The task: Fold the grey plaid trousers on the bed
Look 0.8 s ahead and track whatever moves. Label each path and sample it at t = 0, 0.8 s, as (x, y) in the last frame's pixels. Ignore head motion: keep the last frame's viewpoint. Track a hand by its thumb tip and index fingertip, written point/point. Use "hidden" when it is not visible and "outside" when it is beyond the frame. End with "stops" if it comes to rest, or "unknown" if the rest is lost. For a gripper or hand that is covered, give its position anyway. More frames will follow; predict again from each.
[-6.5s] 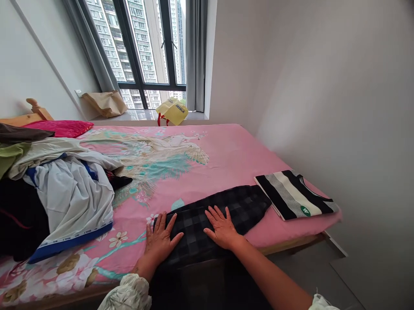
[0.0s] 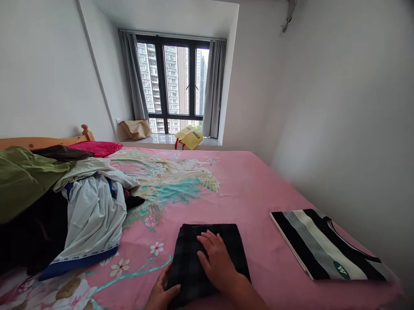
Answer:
left hand: (181, 285)/(176, 264) (204, 235)/(201, 221)
right hand: (204, 251)/(200, 239) (230, 252)/(238, 237)

